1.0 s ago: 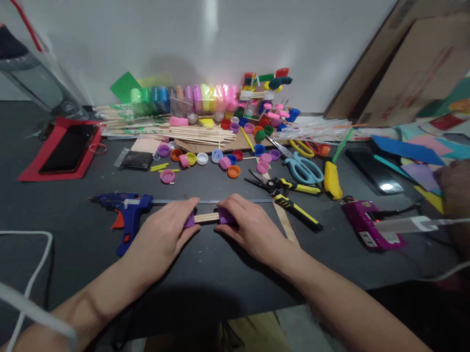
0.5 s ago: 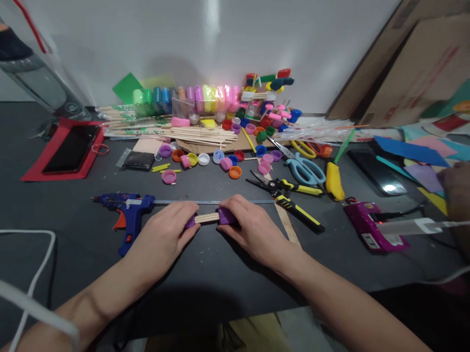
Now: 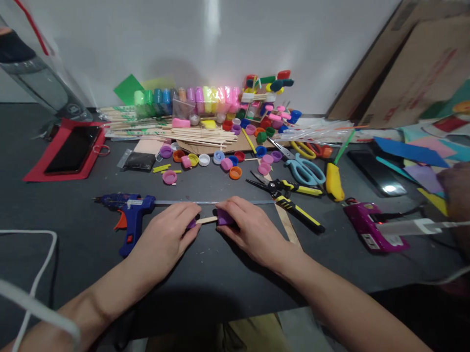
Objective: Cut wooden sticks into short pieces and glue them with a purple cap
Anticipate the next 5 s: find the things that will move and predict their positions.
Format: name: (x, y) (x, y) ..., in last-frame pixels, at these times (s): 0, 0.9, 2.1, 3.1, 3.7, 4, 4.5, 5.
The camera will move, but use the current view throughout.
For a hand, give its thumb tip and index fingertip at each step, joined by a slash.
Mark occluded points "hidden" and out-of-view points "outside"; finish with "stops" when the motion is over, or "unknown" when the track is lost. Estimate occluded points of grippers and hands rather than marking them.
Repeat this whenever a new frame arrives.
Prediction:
purple plastic cap: (192, 223) (189, 222) (200, 220) (202, 217) (170, 199) (81, 166) (58, 205) (158, 304)
blue hot glue gun: (130, 208) (130, 208) (130, 208) (130, 208) (130, 208) (130, 208) (141, 206) (92, 164)
left hand: (197, 221)/(202, 214) (199, 229)/(197, 213) (204, 226)/(208, 210) (200, 224)/(206, 206) (172, 205)/(166, 183) (114, 178)/(56, 144) (110, 207)/(24, 173) (152, 294)/(114, 316)
right hand: (221, 224)/(215, 212) (216, 218)/(215, 222) (211, 228)/(205, 214) (217, 222)/(213, 198) (232, 195)/(225, 188) (147, 243)/(166, 240) (124, 223)/(138, 225) (98, 177)/(128, 196)

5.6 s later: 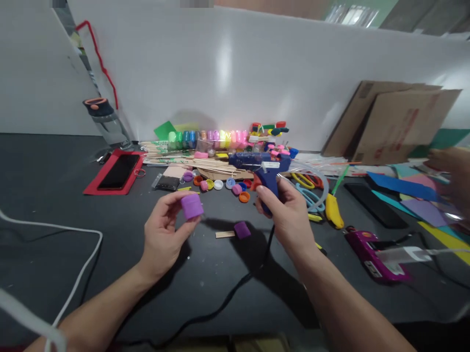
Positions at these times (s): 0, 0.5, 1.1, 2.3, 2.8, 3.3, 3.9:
purple plastic cap: (192, 206) (202, 206) (204, 210) (196, 205) stops
blue hot glue gun: (263, 168) (268, 182) (260, 185) (258, 206) (258, 205) (267, 211) (263, 212)
left hand: (200, 216)/(189, 194) (205, 212)/(203, 197) (207, 220)/(204, 200) (198, 213)/(199, 192) stops
right hand: (258, 184)/(262, 189) (263, 199)/(263, 201) (261, 203)/(258, 206) (271, 221)/(250, 238) (265, 224)/(248, 230) (269, 231)/(248, 242) (272, 231)/(255, 249)

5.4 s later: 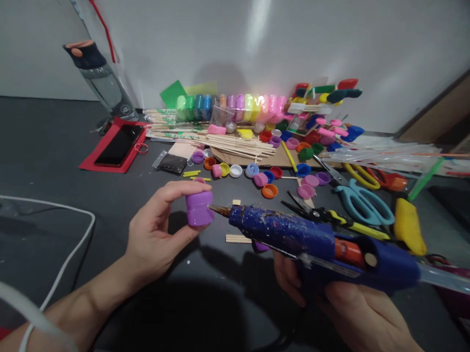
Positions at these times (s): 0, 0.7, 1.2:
right hand: (322, 278)/(290, 293) (331, 276)/(290, 291) (326, 278)/(284, 287)

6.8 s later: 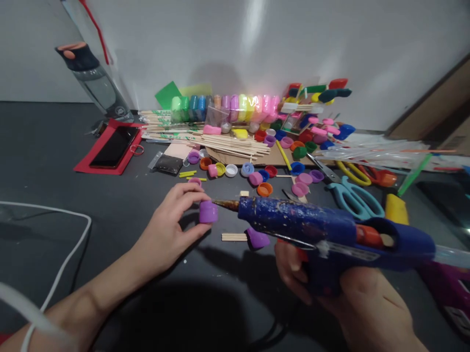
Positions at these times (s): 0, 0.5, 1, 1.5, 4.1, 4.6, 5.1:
purple plastic cap: (208, 212) (204, 221) stops
strip of short wooden sticks: (234, 237) (234, 237) (225, 227) (212, 211) (204, 208) stops
blue hot glue gun: hidden (355, 227) (357, 222) (366, 235) hidden (338, 258) (337, 256)
left hand: (208, 218)/(210, 201) (211, 226)/(213, 201) (234, 246)/(238, 247) (205, 214)/(214, 214) (190, 210)/(206, 203) stops

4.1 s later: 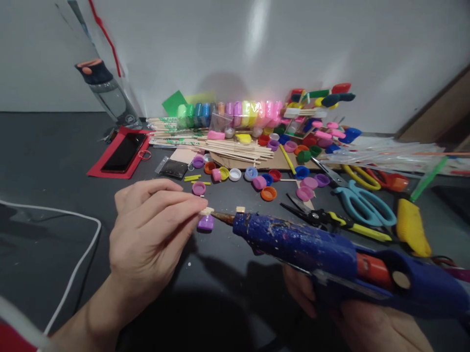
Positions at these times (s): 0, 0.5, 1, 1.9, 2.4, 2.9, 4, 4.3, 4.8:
strip of short wooden sticks: (207, 211) (207, 211) (209, 210) hidden hidden (266, 296) (255, 284) stops
blue hot glue gun: hidden (342, 263) (340, 261) (292, 235) (319, 226) (258, 231) (227, 226) stops

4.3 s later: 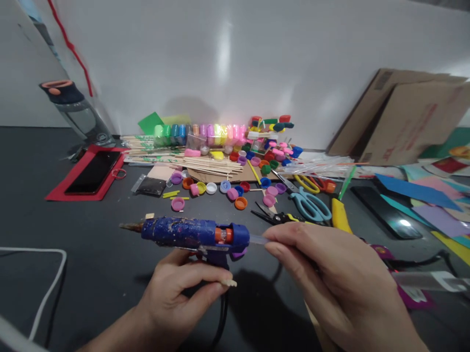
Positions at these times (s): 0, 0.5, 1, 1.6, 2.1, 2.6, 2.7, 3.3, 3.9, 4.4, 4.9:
strip of short wooden sticks: (229, 283) (230, 284) (226, 276) (231, 282) (187, 238) (183, 215) (182, 214) (184, 218) (184, 218) (182, 218) (179, 218)
blue hot glue gun: (202, 238) (202, 237) (195, 233) (201, 240) (260, 205) (263, 233) (267, 238) (270, 244) (270, 243) (270, 240) (272, 238)
left hand: (219, 269)/(231, 278) (218, 270)/(231, 280) (216, 267)/(229, 273) (228, 281)/(235, 285) (191, 239)/(198, 239) (178, 218)/(186, 214) (177, 217)/(185, 212) (177, 220)/(187, 213) (175, 221)/(186, 213) stops
right hand: (271, 245)/(264, 251) (268, 238)/(259, 239) (260, 294)/(249, 266) (223, 257)/(215, 242) (271, 225)/(263, 229) (278, 249)/(249, 255) (279, 255)/(249, 260) (281, 262)/(244, 262) (277, 260)/(249, 261) (274, 260)/(248, 265) (277, 255)/(250, 260)

